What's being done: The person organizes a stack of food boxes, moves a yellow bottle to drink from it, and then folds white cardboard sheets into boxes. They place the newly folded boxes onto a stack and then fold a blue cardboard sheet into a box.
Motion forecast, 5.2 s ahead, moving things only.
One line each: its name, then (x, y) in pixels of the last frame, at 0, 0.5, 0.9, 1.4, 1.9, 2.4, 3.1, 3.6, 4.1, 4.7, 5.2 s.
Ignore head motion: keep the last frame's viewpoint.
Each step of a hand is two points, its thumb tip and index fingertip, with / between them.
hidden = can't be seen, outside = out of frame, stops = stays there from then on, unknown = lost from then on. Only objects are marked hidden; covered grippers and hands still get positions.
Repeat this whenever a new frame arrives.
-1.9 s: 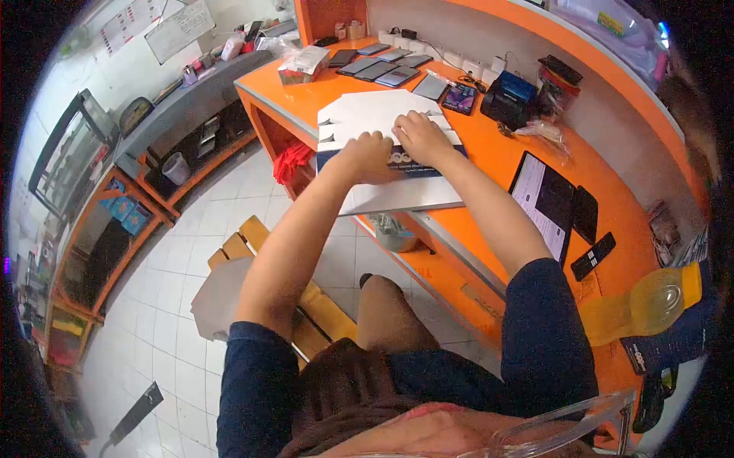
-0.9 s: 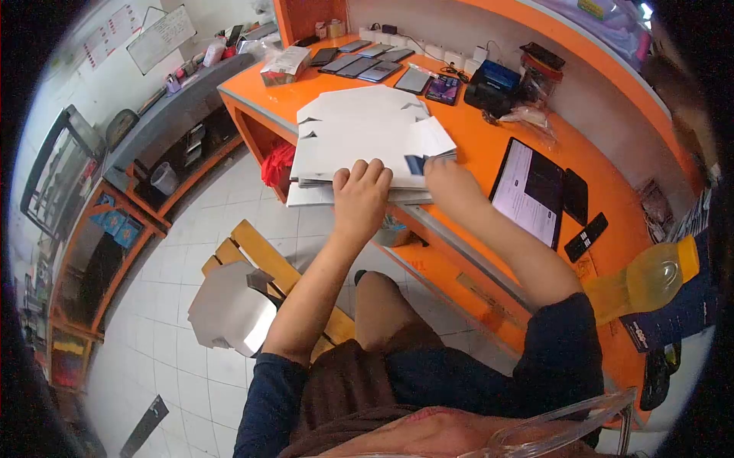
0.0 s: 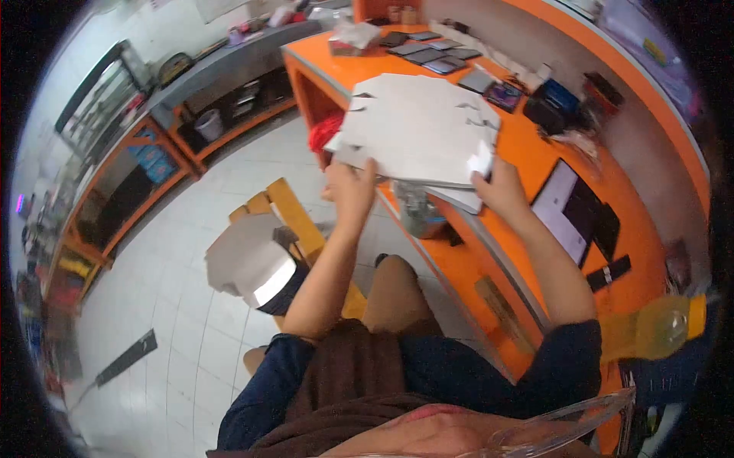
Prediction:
bunch of flat cardboard box sheets: (417, 129) (423, 125) (418, 122) (377, 115) (356, 106) (223, 219) (305, 250) (294, 265) (309, 261) (336, 272) (369, 297)
left hand: (369, 164)/(354, 154) (397, 173)/(389, 158) (367, 132)/(370, 140) (329, 160)/(333, 156) (294, 225)/(286, 209) (216, 313)/(209, 297) (292, 330)/(293, 317) (304, 301)/(263, 289) (261, 305)/(280, 291) (304, 284)/(295, 271) (351, 302)/(340, 285)
right hand: (474, 176)/(482, 168) (480, 177)/(484, 156) (491, 140)/(505, 129) (546, 140)/(521, 143) (443, 162)/(437, 137) (326, 258)/(320, 220) (355, 268)/(369, 249) (340, 299)/(335, 276) (355, 263)/(356, 249) (377, 293)/(373, 270) (403, 293)/(405, 252)

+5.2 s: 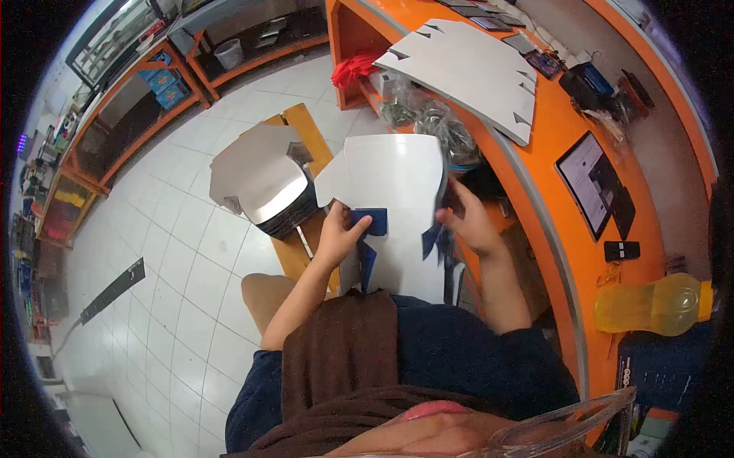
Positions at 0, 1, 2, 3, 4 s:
bunch of flat cardboard box sheets: (392, 212) (390, 223) (396, 230) (393, 240) (398, 236)
left hand: (369, 219)/(359, 200) (314, 188)/(322, 176) (313, 239)/(349, 199) (357, 171)/(366, 171) (384, 182)/(380, 181)
right hand: (436, 207)/(440, 168) (462, 223)/(446, 177) (456, 196)/(454, 186) (414, 170)/(420, 160) (405, 182)/(403, 178)

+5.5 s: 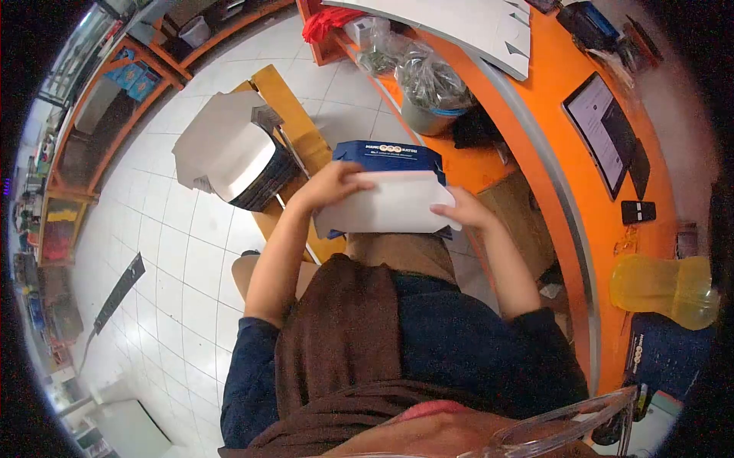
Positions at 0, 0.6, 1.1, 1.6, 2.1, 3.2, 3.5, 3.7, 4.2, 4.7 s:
bunch of flat cardboard box sheets: (385, 195) (383, 153) (383, 197) (388, 182) (391, 193) (387, 196) (384, 195) (389, 200) (387, 240) (324, 59)
left hand: (372, 193)/(361, 184) (269, 218)/(298, 168) (331, 173)/(332, 173) (360, 197)/(350, 167) (367, 204)/(359, 190) (339, 193)/(333, 183) (342, 199)/(333, 190) (343, 207)/(336, 197) (340, 234)/(339, 218) (182, 97)/(190, 91)
right hand: (430, 211)/(431, 201) (459, 156)/(452, 130) (410, 251)/(398, 225) (395, 223)/(398, 222) (433, 176)/(438, 170) (438, 194)/(438, 179) (436, 192)/(439, 181) (435, 200)/(438, 194) (435, 235)/(427, 218) (583, 131)/(588, 51)

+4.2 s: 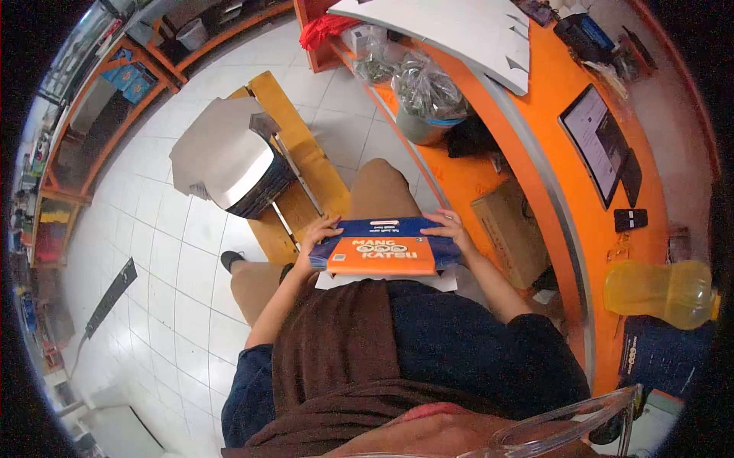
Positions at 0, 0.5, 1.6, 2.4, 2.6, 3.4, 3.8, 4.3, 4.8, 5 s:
bunch of flat cardboard box sheets: (384, 248) (334, 71) (446, 13) stops
blue and white cardboard box: hidden hidden (450, 7) (282, 92) (168, 295) (223, 273) (225, 281) (228, 264) (193, 266) (199, 262)
left hand: (339, 243)/(338, 227) (188, 101)/(195, 95) outside (233, 424)/(230, 382) (171, 326)/(179, 274) (251, 277)/(218, 254) (207, 285)/(181, 279) (275, 279)/(240, 265) (202, 293)/(194, 269) (231, 279)/(208, 264)
right hand: (432, 244)/(424, 228) (586, 155)/(593, 76) (558, 45)/(565, 45) (392, 146)/(376, 82) (271, 332)/(236, 325) (272, 287)/(239, 274) (286, 300)/(269, 291) (266, 299)/(251, 239) (273, 267)/(237, 241) (275, 251)/(249, 231)

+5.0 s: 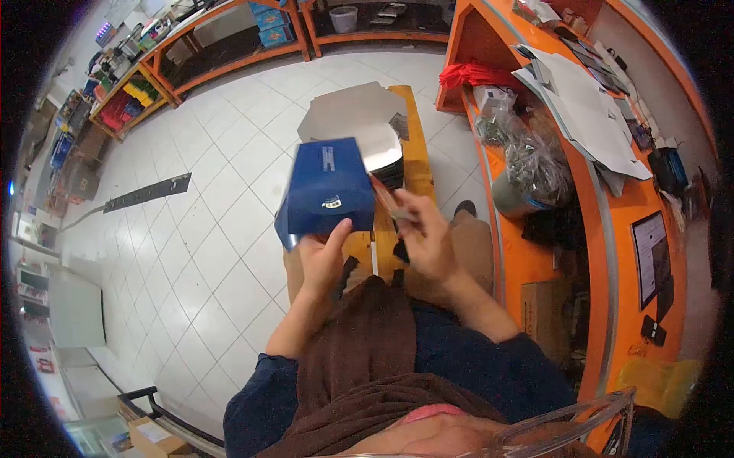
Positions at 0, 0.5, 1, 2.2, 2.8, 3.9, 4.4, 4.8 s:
blue and white cardboard box: (329, 192) (340, 224) (364, 229) (363, 215) (359, 137) (366, 138) (366, 139) (368, 144)
left hand: (350, 223)/(331, 199) (361, 231)/(360, 222) (338, 242)/(310, 221) (356, 225)/(354, 190) (334, 173)/(323, 157) (339, 176)/(334, 154) (341, 170)/(336, 152) (342, 176)/(341, 168)
right hand: (403, 222)/(398, 193) (393, 244)/(377, 229) (412, 255)/(395, 237) (387, 220)/(372, 195) (393, 171)/(398, 131) (403, 167)/(405, 138) (406, 167)/(408, 142) (404, 155)/(407, 148)

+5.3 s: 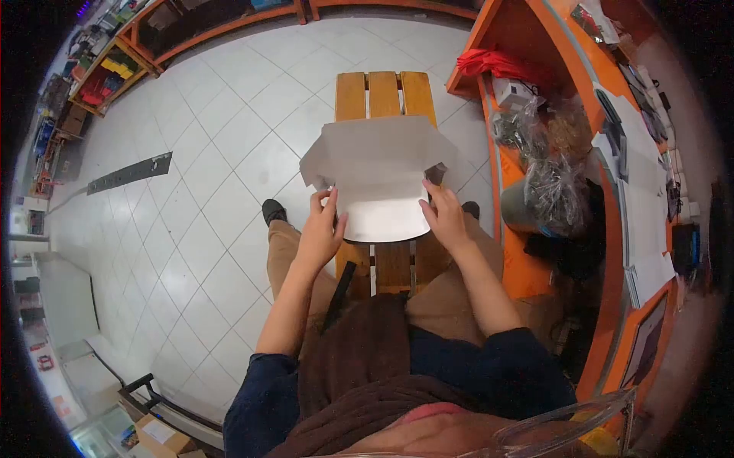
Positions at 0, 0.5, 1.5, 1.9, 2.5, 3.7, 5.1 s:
stack of folded food boxes: (381, 204) (382, 213) (386, 255) (389, 286) stops
blue and white cardboard box: (380, 187) (380, 186) (383, 215) (385, 237) stops
blue and white cardboard box: hidden (650, 225) (321, 225) (306, 304) (338, 354) (360, 362) (308, 331)
left hand: (344, 220)/(335, 190) (349, 221)/(338, 195) (319, 314)/(305, 290) (277, 324)/(269, 310) (353, 358)/(338, 330) (310, 357)/(310, 361) (345, 410)/(317, 353)
right hand: (421, 205)/(425, 181) (625, 240)/(632, 229) (427, 341)/(454, 312) (387, 348)/(388, 331) (368, 376)/(359, 354) (401, 387)/(396, 383) (386, 341)/(375, 320)

